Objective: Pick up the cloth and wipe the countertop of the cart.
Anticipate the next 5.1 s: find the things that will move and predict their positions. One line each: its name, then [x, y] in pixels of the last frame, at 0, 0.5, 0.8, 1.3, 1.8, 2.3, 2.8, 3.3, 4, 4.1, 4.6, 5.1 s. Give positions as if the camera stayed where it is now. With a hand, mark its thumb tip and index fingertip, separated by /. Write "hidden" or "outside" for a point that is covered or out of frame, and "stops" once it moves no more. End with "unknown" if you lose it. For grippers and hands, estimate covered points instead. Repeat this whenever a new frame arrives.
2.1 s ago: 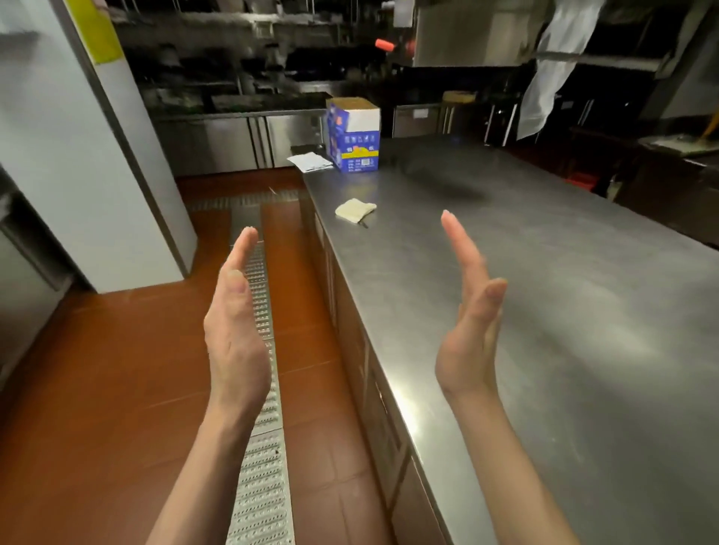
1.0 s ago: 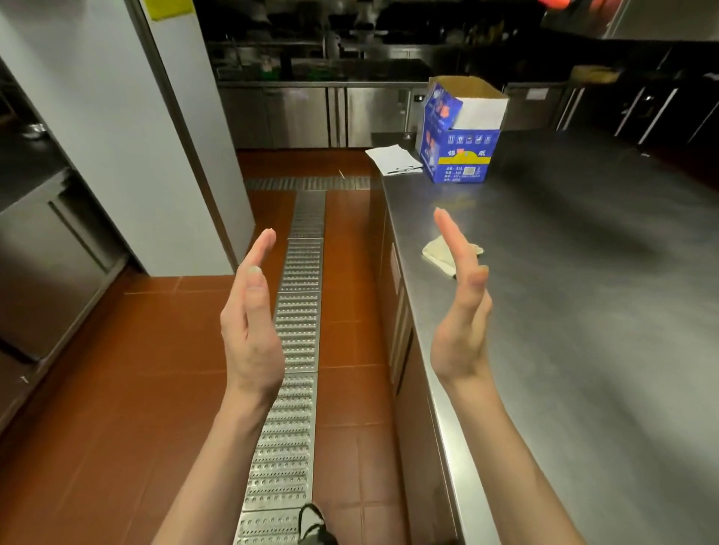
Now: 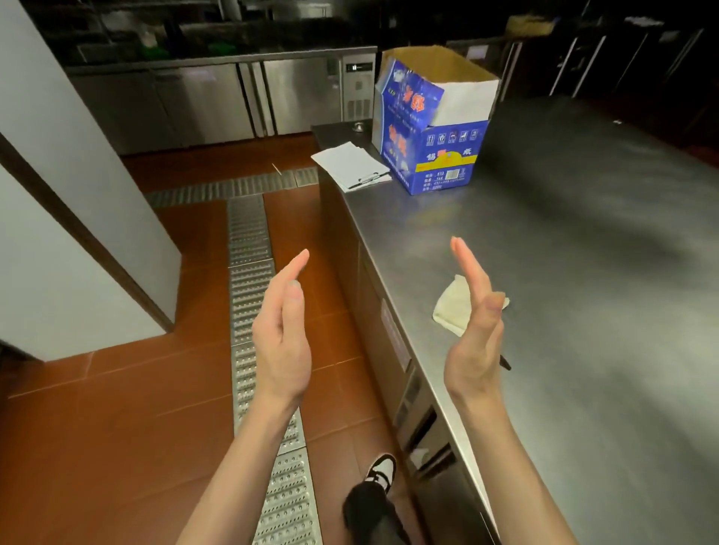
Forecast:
folded cream cloth: [458, 306] [458, 306] [458, 306] [458, 306] [465, 305] [487, 296] [580, 359] outside hidden hidden hidden hidden
left hand: [290, 285]/[303, 255] [389, 206]/[397, 198] [424, 220]/[430, 219] [442, 271]/[439, 275] [459, 283]/[457, 290] [488, 272]/[493, 268] [600, 317]/[615, 314] outside unknown
right hand: [493, 287]/[456, 243] [514, 223]/[497, 210] [518, 241]/[515, 236] [495, 300]/[514, 315] [482, 297]/[480, 304] [513, 293]/[511, 292] [629, 381]/[636, 380] outside unknown

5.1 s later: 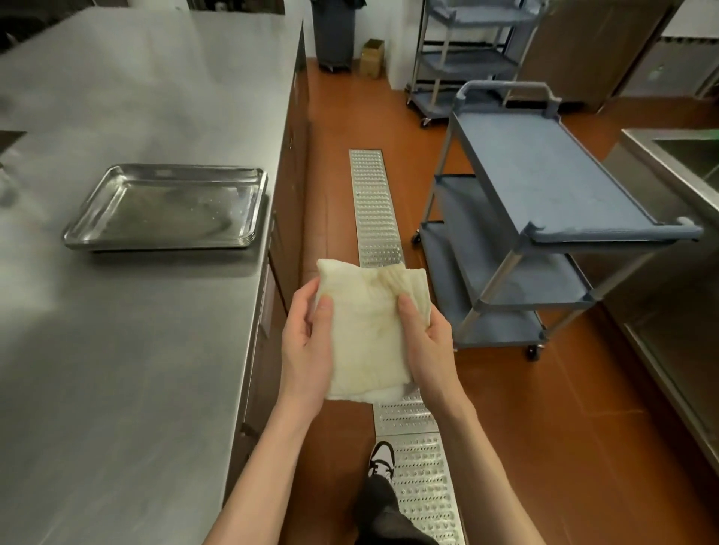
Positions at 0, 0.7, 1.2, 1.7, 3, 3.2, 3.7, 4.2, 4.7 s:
folded cream cloth: [370, 330] [413, 194] [414, 135] [430, 106] [558, 181] [550, 196] [530, 206] [519, 195] [532, 217]
left hand: [323, 297]/[321, 277] [386, 163]/[386, 153] [397, 106]/[398, 100] [416, 82]/[419, 78] [511, 160]/[516, 164] [506, 172]/[513, 172] stops
right hand: [403, 296]/[389, 301] [434, 165]/[426, 166] [432, 115]/[428, 113] [451, 85]/[448, 87] [566, 174]/[573, 176] [544, 190]/[557, 197] [529, 190]/[550, 202] [520, 177]/[535, 186] [540, 207]/[560, 216]

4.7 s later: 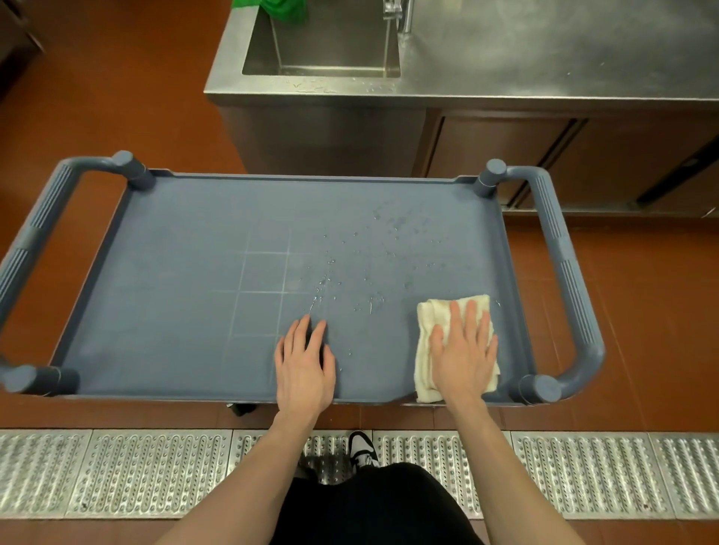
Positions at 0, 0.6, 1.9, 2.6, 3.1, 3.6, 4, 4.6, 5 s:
folded cream cloth: [456, 347] [445, 350] [269, 347] [314, 351] [184, 336] [159, 341] [234, 337] [229, 337] [172, 330]
left hand: [323, 349]/[319, 325] [332, 348]/[321, 325] [219, 338]/[224, 313] [122, 338]/[133, 313] [116, 333]/[123, 308] [105, 330]/[113, 306] [113, 331]/[117, 308] [115, 331]/[115, 306] [113, 331]/[111, 306]
right hand: [439, 328]/[458, 303] [421, 332]/[441, 307] [241, 331]/[263, 305] [298, 330]/[326, 315] [152, 326]/[173, 297] [123, 352]/[119, 320] [204, 327]/[229, 304] [200, 325]/[228, 301] [139, 332]/[148, 298]

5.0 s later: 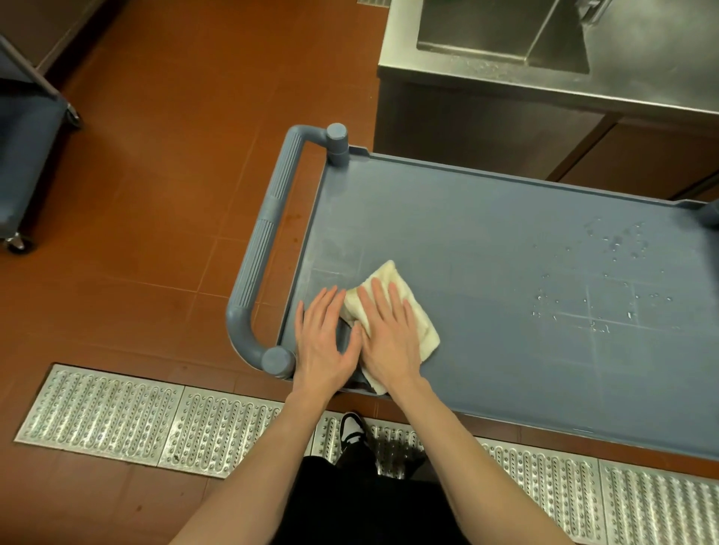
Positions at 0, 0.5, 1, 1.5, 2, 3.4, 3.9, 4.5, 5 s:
folded cream cloth: [391, 326] [362, 331] [416, 343] [472, 344] [563, 356] outside [645, 335] [571, 321] [491, 302]
left hand: [355, 321]/[340, 292] [362, 329]/[347, 294] [366, 328]/[348, 295] [408, 324]/[400, 293] [512, 331]/[506, 298] [549, 313]/[527, 282] [539, 314]/[529, 284] [494, 306]/[485, 275] [396, 297]/[388, 269]
right hand: [358, 322]/[363, 287] [326, 352]/[316, 336] [389, 346]/[379, 318] [450, 339]/[443, 310] [544, 345]/[535, 319] outside [620, 324]/[616, 299] [547, 307]/[541, 285] [470, 290]/[460, 278]

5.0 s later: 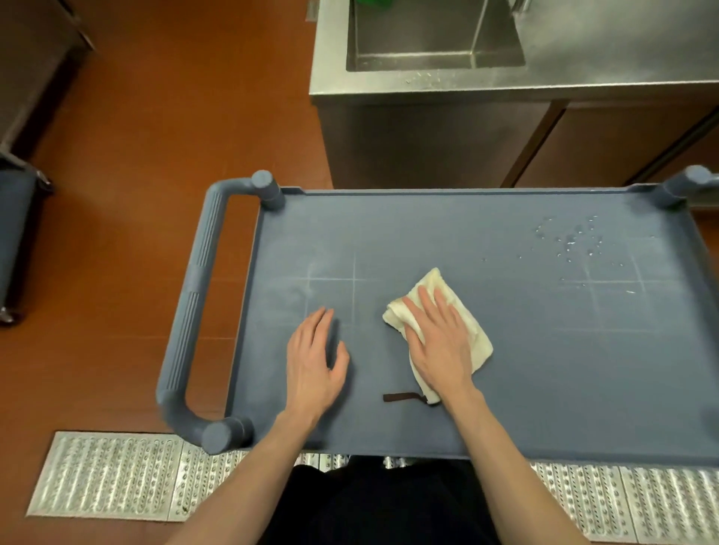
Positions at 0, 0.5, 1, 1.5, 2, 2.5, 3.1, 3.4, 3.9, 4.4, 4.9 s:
folded cream cloth: [439, 333] [355, 327] [296, 318] [345, 319] [467, 324] [566, 327] [687, 326] [686, 322] [638, 290] [554, 288] [453, 277]
left hand: [339, 344]/[329, 314] [293, 360]/[277, 335] [277, 354]/[252, 332] [315, 344]/[301, 319] [411, 340]/[399, 317] [479, 327]/[469, 304] [490, 313]/[482, 293] [499, 311]/[483, 289] [502, 317]/[483, 289] [464, 317]/[452, 295] [340, 308]/[331, 295]
right hand: [417, 323]/[405, 312] [328, 328]/[318, 307] [265, 327]/[252, 305] [322, 322]/[315, 297] [452, 320]/[443, 295] [551, 321]/[541, 294] [670, 318]/[676, 298] [668, 307]/[669, 288] [615, 276]/[599, 266] [531, 280]/[519, 267] [433, 269]/[423, 259]

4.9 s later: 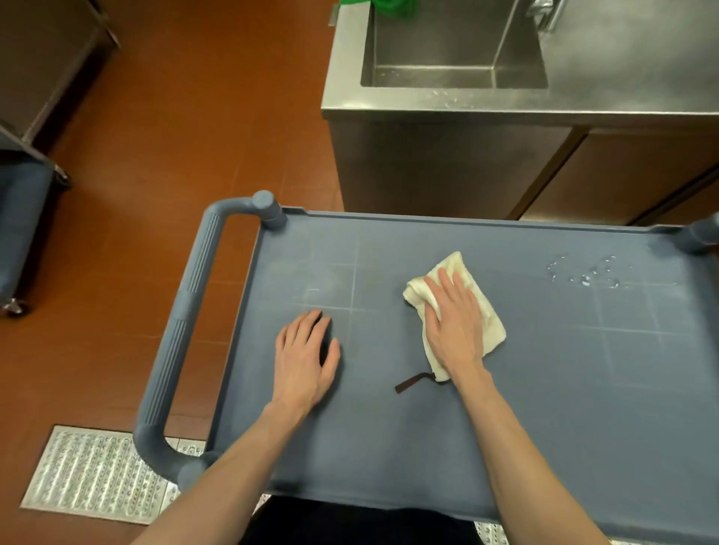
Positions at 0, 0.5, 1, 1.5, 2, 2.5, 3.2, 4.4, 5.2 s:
folded cream cloth: [455, 315] [363, 307] [299, 307] [302, 310] [343, 300] [447, 307] [559, 311] outside [653, 309]
left hand: [333, 341]/[326, 325] [302, 338]/[288, 314] [269, 339]/[255, 321] [269, 339]/[259, 329] [289, 331]/[271, 312] [372, 320]/[361, 300] [477, 306]/[465, 286] [489, 304]/[473, 274] [582, 304]/[568, 278]
right hand: [434, 305]/[425, 292] [338, 306]/[331, 283] [274, 318]/[256, 295] [280, 322]/[258, 301] [323, 305]/[316, 283] [431, 304]/[427, 277] [544, 307]/[539, 281] [704, 311]/[714, 293] [625, 296]/[637, 277]

